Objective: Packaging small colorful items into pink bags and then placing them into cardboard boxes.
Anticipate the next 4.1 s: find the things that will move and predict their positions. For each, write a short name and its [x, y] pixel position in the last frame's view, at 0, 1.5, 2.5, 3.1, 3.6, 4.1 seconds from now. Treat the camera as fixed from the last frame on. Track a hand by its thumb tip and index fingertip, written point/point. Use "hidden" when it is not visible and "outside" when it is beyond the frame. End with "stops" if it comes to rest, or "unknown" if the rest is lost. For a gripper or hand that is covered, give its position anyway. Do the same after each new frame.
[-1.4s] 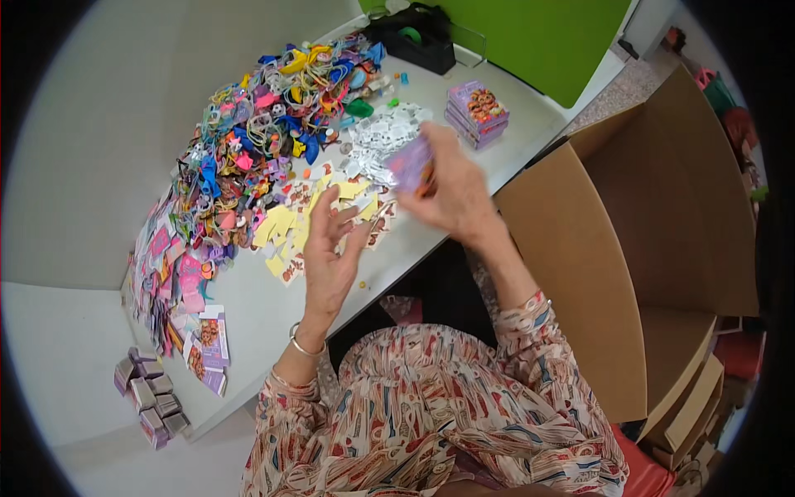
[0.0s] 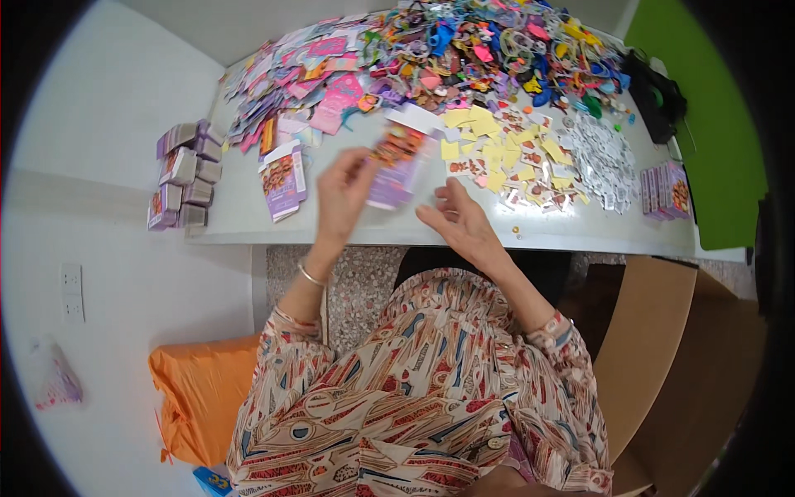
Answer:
purple cartoon box: [399, 157] [496, 219] [501, 224] [500, 227] [511, 233] [506, 189]
left hand: [374, 166]/[372, 156] [472, 235]/[481, 191] [473, 194]/[480, 185] [470, 199]/[478, 189] [472, 232]/[484, 199] [458, 183]/[467, 178]
right hand: [422, 211]/[436, 185] [471, 245]/[479, 209] [474, 247]/[487, 218] [474, 252]/[487, 225] [477, 251]/[495, 225] [504, 258]/[534, 172]

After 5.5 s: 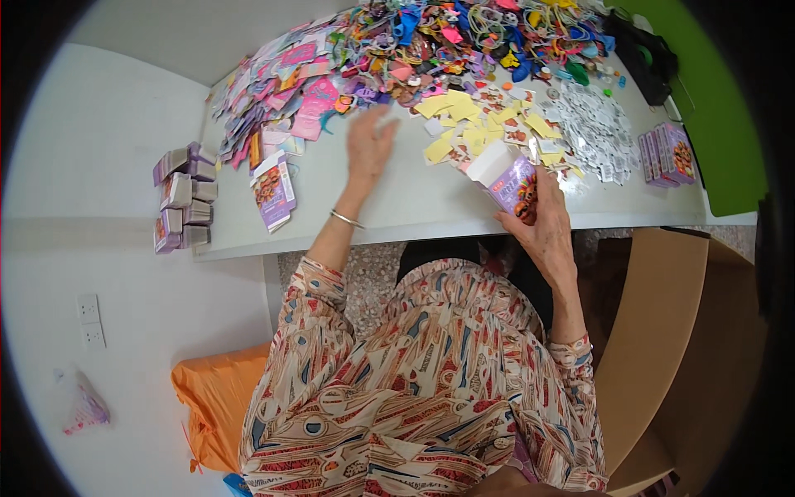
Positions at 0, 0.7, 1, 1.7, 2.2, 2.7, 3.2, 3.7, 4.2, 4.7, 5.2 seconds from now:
purple cartoon box: [514, 186] [504, 187] [501, 186] [498, 191] [494, 192] [487, 196] [485, 197] [494, 194] [524, 186] [502, 195] [489, 160]
pink-backed lavender picture card: [307, 125] [323, 131] [337, 137] [397, 168] [404, 172] [422, 170] [440, 180] [431, 180] [388, 153] hidden hidden
blue and red cartoon card: hidden hidden hidden hidden hidden hidden hidden hidden hidden [397, 148] [451, 180]
left hand: [390, 121]/[382, 111] [311, 124]/[298, 118] [324, 125]/[320, 122] [391, 174]/[370, 148] [395, 173]/[382, 152] [396, 145]/[399, 139] [434, 166]/[439, 157] [408, 176]/[415, 164] [377, 140]/[382, 147] [385, 150]/[407, 149] [446, 179]/[462, 184]
right hand: [505, 216]/[540, 167] [494, 218]/[529, 166] [491, 217]/[524, 164] [487, 224]/[525, 167] [482, 224]/[519, 168] [483, 227]/[508, 168] [481, 231]/[504, 172] [485, 223]/[513, 168] [505, 212]/[537, 163] [490, 225]/[520, 168] [485, 174]/[475, 149]

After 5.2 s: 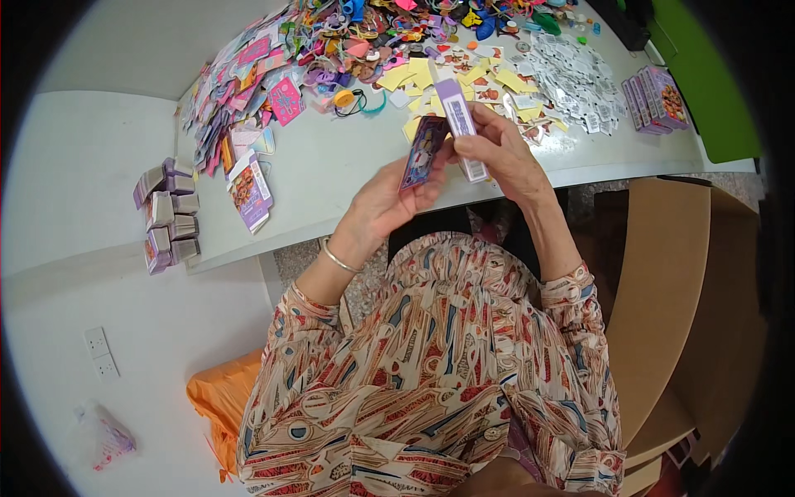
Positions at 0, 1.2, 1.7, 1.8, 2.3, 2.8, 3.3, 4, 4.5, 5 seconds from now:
purple cartoon box: [460, 124] [485, 118] [480, 115] [480, 118] [499, 115] [465, 133] [473, 119] [470, 145] [469, 137] [518, 128]
blue and red cartoon card: [425, 152] [426, 145] [431, 144] [433, 146] [420, 135] [430, 145] [394, 110] [432, 134] hidden hidden
left hand: [419, 152]/[437, 154] [398, 137]/[404, 133] [449, 172]/[427, 118] [452, 176]/[429, 119] [440, 167]/[410, 107] [449, 181]/[424, 115] [412, 136]/[380, 81] [444, 175]/[453, 99] [337, 98]/[333, 87] [383, 117]/[375, 99]
right hand: [455, 140]/[443, 115] [498, 121]/[461, 114] [485, 115]/[461, 110] [481, 118]/[458, 114] [497, 116]/[473, 108] [458, 140]/[454, 127] [456, 142]/[471, 109] [461, 180]/[476, 116] [461, 171]/[488, 113] [506, 153]/[536, 107]

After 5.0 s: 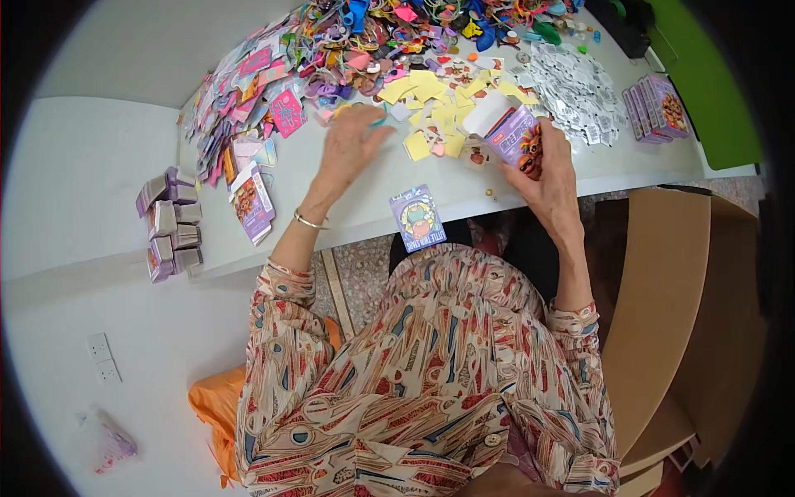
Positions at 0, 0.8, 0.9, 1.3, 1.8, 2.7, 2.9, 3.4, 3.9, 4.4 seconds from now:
purple cartoon box: [517, 142] [508, 148] [508, 149] [497, 152] [549, 163] [597, 173] [582, 165] [592, 170] [561, 159] [549, 155]
yellow-backed sticker: [417, 145] [417, 145] [415, 132] [467, 103] hidden hidden hidden hidden hidden hidden
small silver-white packet: hidden hidden hidden hidden hidden [554, 90] [571, 128] hidden hidden hidden
left hand: [383, 130]/[376, 112] [409, 127]/[398, 116] [410, 134]/[399, 122] [430, 96]/[432, 100] [533, 114]/[533, 114] [554, 93]/[544, 92] [564, 132]/[564, 122] [520, 122]/[513, 110] [544, 116]/[542, 111] [422, 46]/[413, 41]
right hand: [505, 166]/[535, 119] [503, 175]/[531, 127] [505, 176]/[533, 128] [496, 181]/[525, 132] [537, 189]/[576, 151] [580, 187]/[622, 169] [568, 184]/[609, 159] [575, 187]/[617, 165] [551, 181]/[591, 148] [534, 175]/[575, 142]

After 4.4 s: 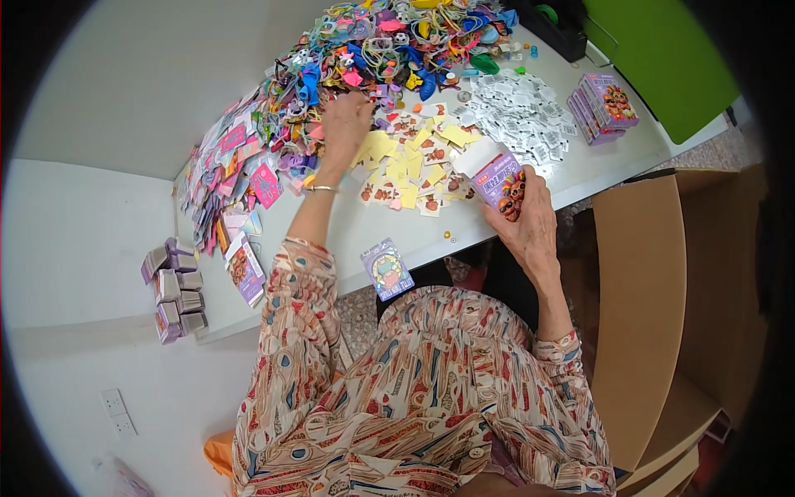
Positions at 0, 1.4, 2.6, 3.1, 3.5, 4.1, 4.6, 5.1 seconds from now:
purple cartoon box: [501, 185] [423, 218] [410, 218] [416, 220] [424, 213] [435, 228] [437, 230] [435, 235]
small black toy: hidden [348, 201] [367, 187] hidden hidden hidden hidden hidden
left hand: [373, 105]/[366, 101] [340, 174]/[341, 164] [373, 203]/[362, 184] [403, 216]/[400, 202] [405, 224]/[393, 194] [426, 226]/[430, 209] [431, 236]/[430, 211] [426, 225]/[431, 211]
right hand: [488, 207]/[524, 166] [432, 241]/[452, 184] [414, 243]/[441, 186] [416, 244]/[443, 186] [418, 236]/[455, 178] [426, 239]/[451, 188] [425, 244]/[453, 188] [431, 254]/[449, 189]

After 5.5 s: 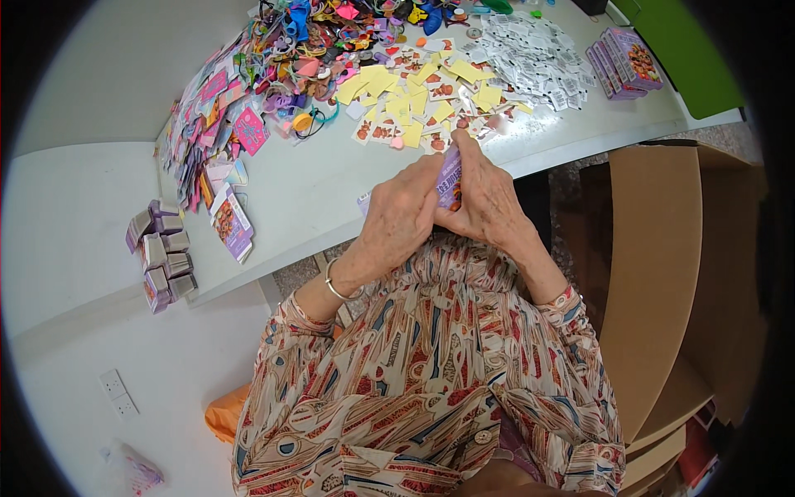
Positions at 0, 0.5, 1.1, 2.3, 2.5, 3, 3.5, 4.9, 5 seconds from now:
purple cartoon box: [448, 179] [452, 174] [499, 169] [567, 141] stops
purple cartoon box: [231, 224] [231, 224] [231, 224] [389, 130] [409, 136] [422, 159] [434, 177] [448, 185] [443, 189]
left hand: [432, 182]/[444, 153] [434, 179]/[434, 160] [456, 180]/[445, 148] [401, 188]/[353, 134] [420, 197]/[369, 136] [407, 181]/[377, 128] [400, 189]/[401, 154] [430, 200]/[428, 148] [420, 187]/[419, 153]
right hand: [435, 198]/[456, 134] [437, 190]/[465, 129] [494, 171]/[521, 125] [374, 150]/[393, 125] [386, 153]/[408, 124] [415, 193]/[424, 141] [421, 212]/[416, 162] [434, 216]/[440, 165] [435, 220]/[444, 173]

